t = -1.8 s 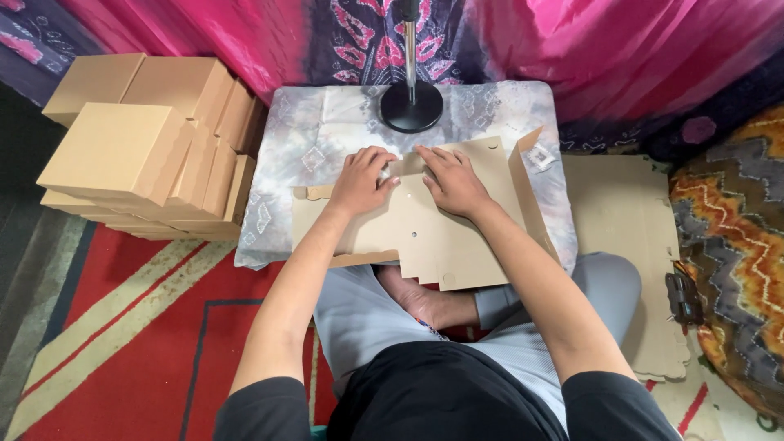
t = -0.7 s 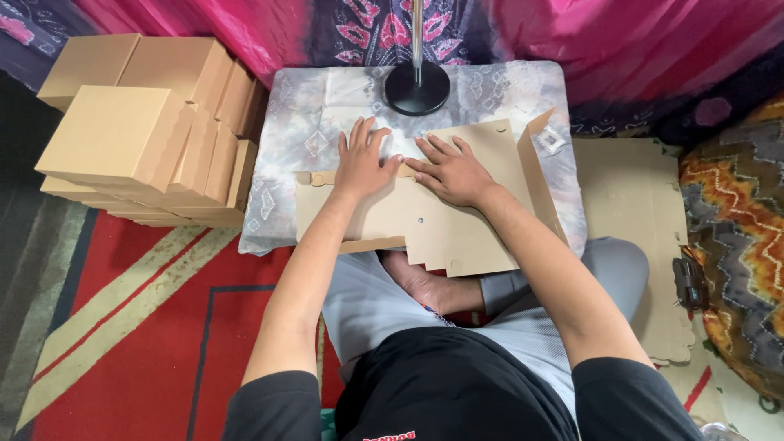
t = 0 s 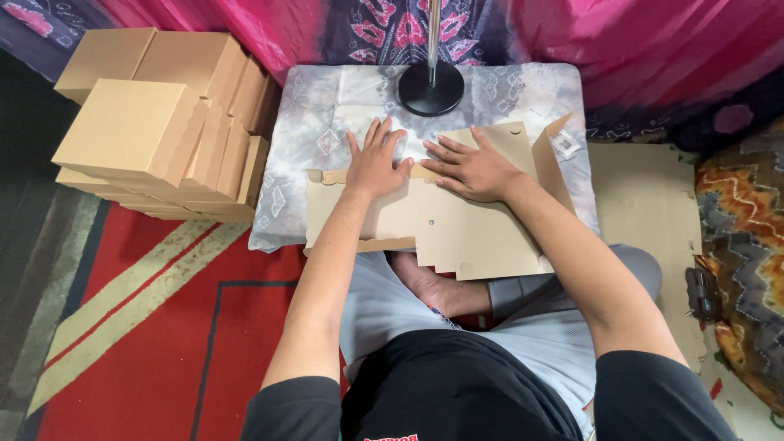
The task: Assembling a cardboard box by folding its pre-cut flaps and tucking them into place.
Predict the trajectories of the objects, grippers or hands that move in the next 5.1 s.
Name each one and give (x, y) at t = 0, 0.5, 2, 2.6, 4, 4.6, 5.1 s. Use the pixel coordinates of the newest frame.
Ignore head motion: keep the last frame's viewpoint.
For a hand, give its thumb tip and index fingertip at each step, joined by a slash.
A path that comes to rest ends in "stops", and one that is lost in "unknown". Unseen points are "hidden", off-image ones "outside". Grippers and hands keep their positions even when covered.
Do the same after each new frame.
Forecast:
flat pre-cut cardboard box blank: (443, 208) (443, 207) (446, 207) (446, 207) (429, 244) (423, 242) (421, 238)
left hand: (413, 159)/(405, 135) (411, 159)/(405, 136) (413, 160)/(406, 136) (413, 159)/(406, 136) (397, 209)/(398, 193) (365, 206)/(370, 196) (356, 198)/(352, 193)
right hand: (435, 180)/(422, 163) (449, 178)/(433, 161) (454, 222)/(442, 203) (443, 280)/(440, 227) (462, 206)/(461, 172) (470, 205)/(464, 175) (470, 193)/(465, 170)

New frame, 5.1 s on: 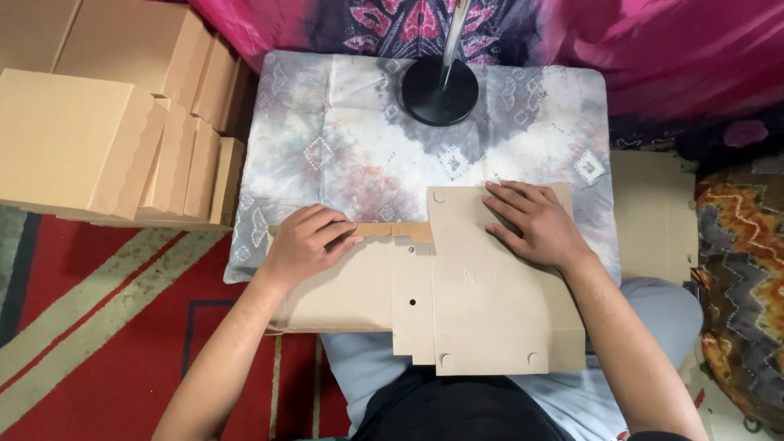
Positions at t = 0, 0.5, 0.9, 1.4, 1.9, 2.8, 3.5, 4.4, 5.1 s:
right hand: (488, 227)/(482, 200) (492, 221)/(484, 199) (494, 220)/(485, 201) (499, 222)/(490, 210) (496, 225)/(490, 209) (498, 223)/(492, 206) (499, 221)/(492, 205) stops

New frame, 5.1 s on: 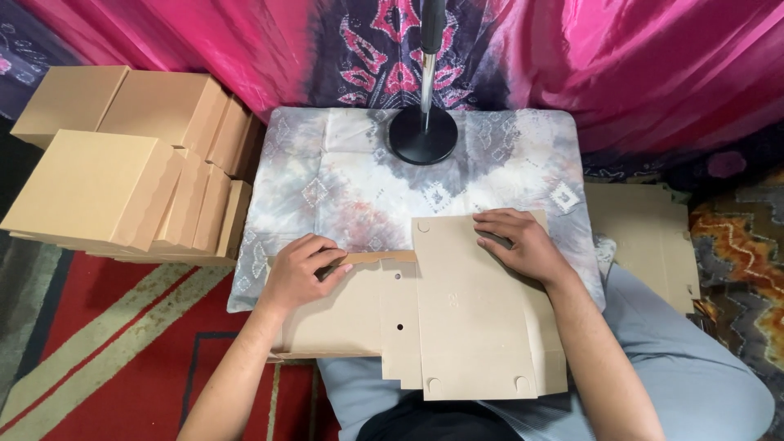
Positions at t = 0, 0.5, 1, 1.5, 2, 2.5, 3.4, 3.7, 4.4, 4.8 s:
flat pre-cut cardboard box blank: (419, 306) (420, 304) (419, 306) (420, 305) (420, 306) (418, 310) (356, 270) (382, 277) stops
left hand: (349, 264)/(343, 258) (349, 262)/(344, 257) (349, 264)/(344, 257) (355, 262)/(353, 255) (426, 222)/(418, 229) (431, 238)/(425, 224) (323, 213)/(303, 192) (339, 215)/(324, 209) (371, 180)/(359, 143) (369, 179)/(357, 137)
right hand: (479, 241)/(472, 228) (480, 238)/(473, 227) (479, 240)/(472, 227) (482, 241)/(472, 227) (482, 240)/(474, 227) (477, 229)/(469, 219) (363, 214)/(354, 202) (373, 215)/(368, 208) (363, 223)/(359, 217) (353, 248)/(353, 244)

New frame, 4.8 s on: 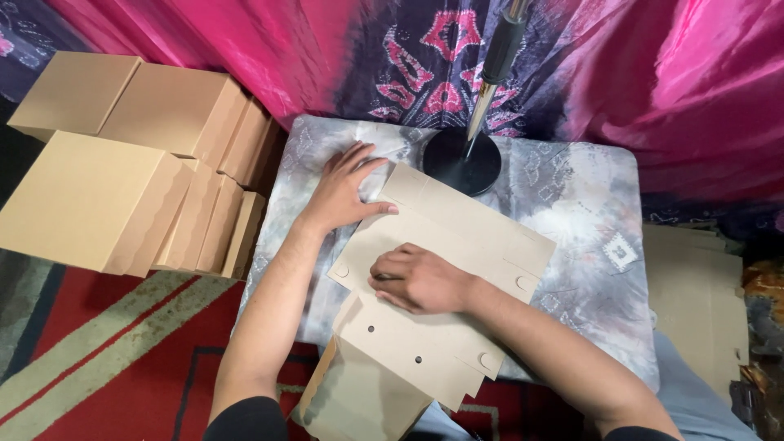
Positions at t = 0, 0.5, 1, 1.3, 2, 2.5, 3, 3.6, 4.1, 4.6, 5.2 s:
right hand: (376, 295)/(374, 287) (375, 298)/(371, 293) (373, 299)/(374, 294) (401, 243)/(408, 240) (392, 262)/(390, 255) (408, 239)/(404, 227) (408, 239)/(404, 227) (408, 240)/(403, 227) (407, 239)/(404, 227) (400, 253)/(392, 242) (400, 252)/(391, 242)

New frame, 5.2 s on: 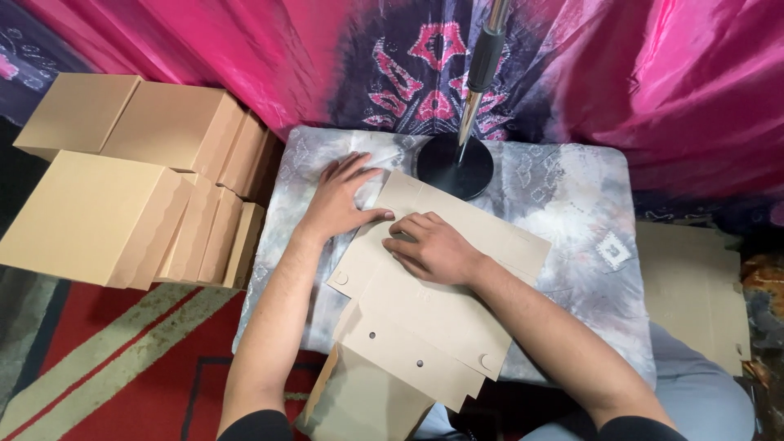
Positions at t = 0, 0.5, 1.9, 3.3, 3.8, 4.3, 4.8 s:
right hand: (396, 256)/(387, 246) (396, 257)/(386, 247) (385, 290)/(370, 278) (401, 242)/(397, 215) (412, 223)/(415, 196) (399, 248)/(396, 220) (388, 278)/(375, 257)

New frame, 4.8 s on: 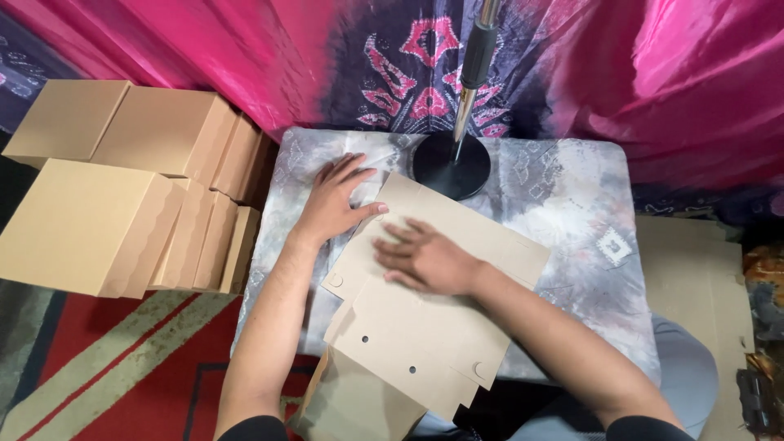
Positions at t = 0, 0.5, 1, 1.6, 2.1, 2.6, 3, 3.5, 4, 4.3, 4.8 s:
right hand: (386, 279)/(372, 258) (376, 291)/(372, 282) (378, 289)/(372, 281) (393, 263)/(386, 259) (396, 252)/(391, 241) (399, 242)/(404, 239) (404, 231)/(415, 232) (409, 225)/(420, 227) (403, 233)/(406, 230) (376, 287)/(371, 277) (398, 240)/(395, 228)

